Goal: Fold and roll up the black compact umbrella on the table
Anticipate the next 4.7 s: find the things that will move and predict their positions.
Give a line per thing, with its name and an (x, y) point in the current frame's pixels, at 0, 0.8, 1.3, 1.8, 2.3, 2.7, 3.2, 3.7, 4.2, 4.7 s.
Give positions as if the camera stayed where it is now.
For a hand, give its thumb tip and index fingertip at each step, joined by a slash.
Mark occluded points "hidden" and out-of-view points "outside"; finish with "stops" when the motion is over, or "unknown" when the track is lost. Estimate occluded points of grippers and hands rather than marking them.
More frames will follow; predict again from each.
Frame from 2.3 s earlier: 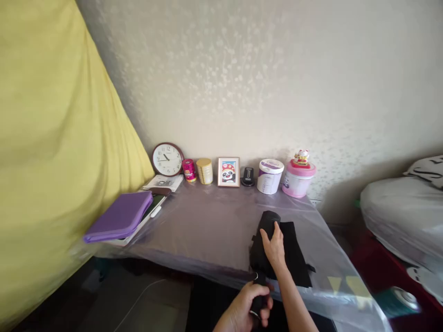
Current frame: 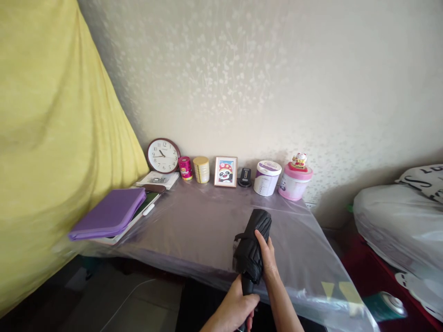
left hand: (253, 297)/(254, 283) (229, 278)/(236, 247) (235, 278)/(238, 247) (235, 279)/(239, 248) (235, 278)/(238, 249) (236, 277)/(238, 248) (226, 276)/(238, 248) (223, 279)/(239, 251) (230, 277)/(235, 248) (225, 282)/(239, 249)
right hand: (258, 232)/(257, 232) (250, 233)/(266, 225) (254, 239)/(251, 239) (263, 248)/(254, 246) (286, 275)/(270, 264) (280, 268)/(271, 263) (257, 240)/(249, 240) (248, 236)/(243, 239) (245, 231)/(245, 236) (249, 236)/(237, 231)

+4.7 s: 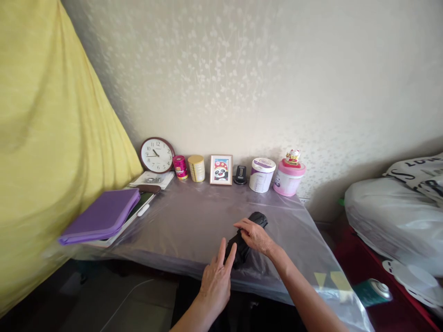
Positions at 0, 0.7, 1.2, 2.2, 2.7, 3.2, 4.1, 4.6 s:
black compact umbrella: (244, 241) (246, 241) (232, 232) (259, 226) (254, 232) (243, 233) (253, 248) (250, 247)
left hand: (221, 278)/(235, 245) (224, 271)/(230, 243) (216, 258)/(213, 233) (232, 254)/(230, 251) (229, 271)/(225, 283) (232, 268)/(229, 245) (228, 272)/(226, 241) (226, 269)/(223, 242)
right hand: (244, 232)/(233, 227) (288, 246)/(283, 244) (288, 246)/(284, 245) (297, 246)/(291, 246) unknown

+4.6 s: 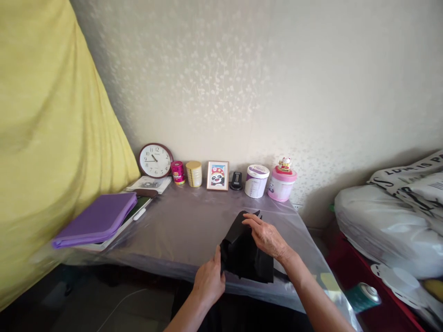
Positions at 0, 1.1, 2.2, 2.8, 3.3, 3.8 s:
left hand: (221, 271)/(219, 245) (227, 278)/(228, 245) (227, 275)/(223, 249) stops
right hand: (254, 229)/(242, 224) (228, 225)/(226, 227) (260, 211)/(258, 212) (269, 245)/(271, 243) (241, 220)/(242, 217) (231, 226)/(232, 221)

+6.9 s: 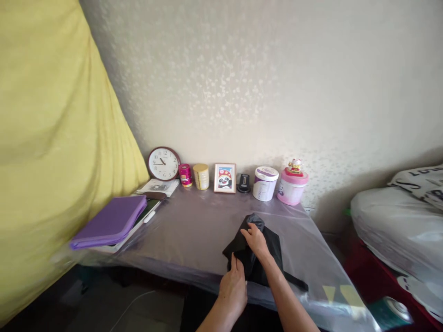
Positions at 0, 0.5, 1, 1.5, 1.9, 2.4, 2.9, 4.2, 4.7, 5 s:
left hand: (240, 284)/(239, 258) (241, 295)/(249, 255) (234, 289)/(242, 255) (234, 289)/(243, 254) (235, 285)/(242, 253) (237, 278)/(236, 249) (235, 279)/(233, 251) (233, 283)/(235, 255) (234, 284)/(237, 254) (231, 281)/(246, 252)
right hand: (243, 229)/(247, 224) (237, 235)/(233, 238) (248, 253)/(239, 249) (249, 218)/(244, 219) (281, 226)/(278, 227) (281, 246)/(279, 247) (274, 239)/(274, 245) (243, 217)/(242, 217) (235, 224)/(235, 220) (234, 229)/(229, 228)

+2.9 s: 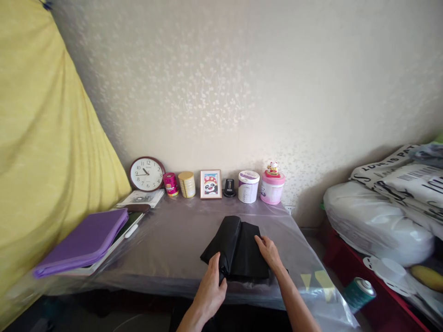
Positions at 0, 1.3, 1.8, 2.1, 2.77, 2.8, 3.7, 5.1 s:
left hand: (222, 280)/(219, 253) (220, 285)/(222, 257) (220, 285)/(222, 256) (217, 283)/(231, 252) (216, 285)/(226, 251) (216, 285)/(226, 251) (220, 269)/(217, 245) (223, 278)/(220, 248)
right hand: (257, 237)/(257, 243) (228, 219)/(227, 219) (220, 227)/(221, 224) (219, 232)/(215, 231) (229, 221)/(224, 219) (229, 219)/(225, 218) (259, 238)/(256, 244) (253, 234)/(252, 237)

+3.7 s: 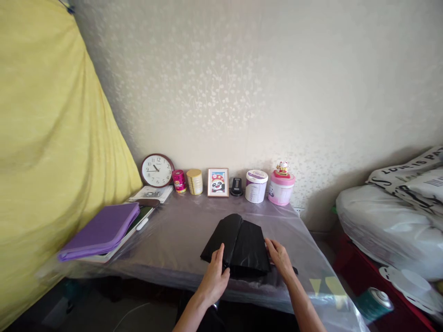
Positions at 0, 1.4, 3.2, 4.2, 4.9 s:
black compact umbrella: (234, 245) (236, 246) (230, 242) (231, 247) (257, 240)
left hand: (226, 267)/(223, 243) (228, 276)/(226, 246) (237, 294)/(232, 246) (219, 288)/(224, 252) (235, 266)/(225, 240)
right hand: (266, 239)/(263, 244) (260, 234)/(259, 237) (225, 239)/(222, 234) (230, 229)/(225, 228) unknown

